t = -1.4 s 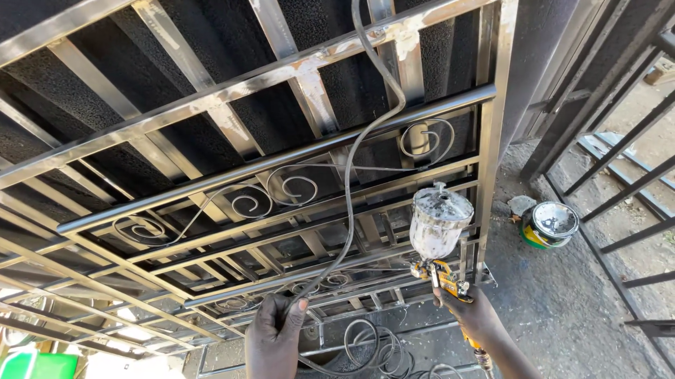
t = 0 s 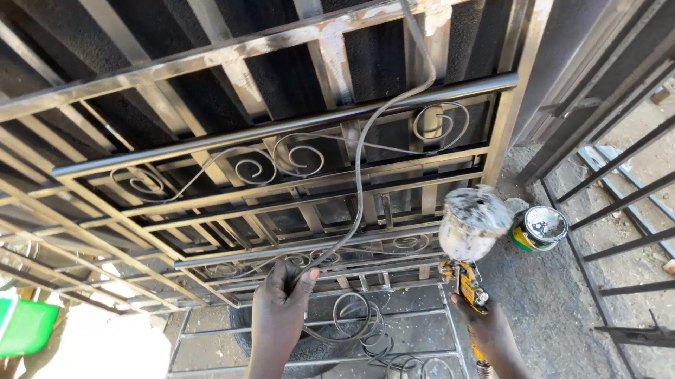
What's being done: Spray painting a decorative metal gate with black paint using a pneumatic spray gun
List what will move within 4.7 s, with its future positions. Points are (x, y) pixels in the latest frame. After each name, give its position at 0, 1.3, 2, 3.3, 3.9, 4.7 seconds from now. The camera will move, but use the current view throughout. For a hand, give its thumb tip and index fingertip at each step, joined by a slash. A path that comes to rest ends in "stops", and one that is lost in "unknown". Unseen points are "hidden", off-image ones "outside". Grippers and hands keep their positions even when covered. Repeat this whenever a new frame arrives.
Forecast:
orange spray gun with white paint cup: (465, 253) (470, 263) (486, 229) (490, 217) (499, 232) (522, 255)
grey air hose: (349, 235) (373, 276) (397, 257) (394, 243) (396, 249) (397, 241)
left hand: (314, 271)/(294, 293) (345, 319)/(332, 341) (369, 317)/(359, 337) (369, 303)/(363, 319) (376, 302)/(364, 328) (367, 288)/(355, 313)
right hand: (454, 297)/(456, 295) (469, 307)/(465, 313) (483, 276)/(478, 280) (488, 263)/(485, 266) (496, 277)/(486, 275) (511, 302)/(506, 312)

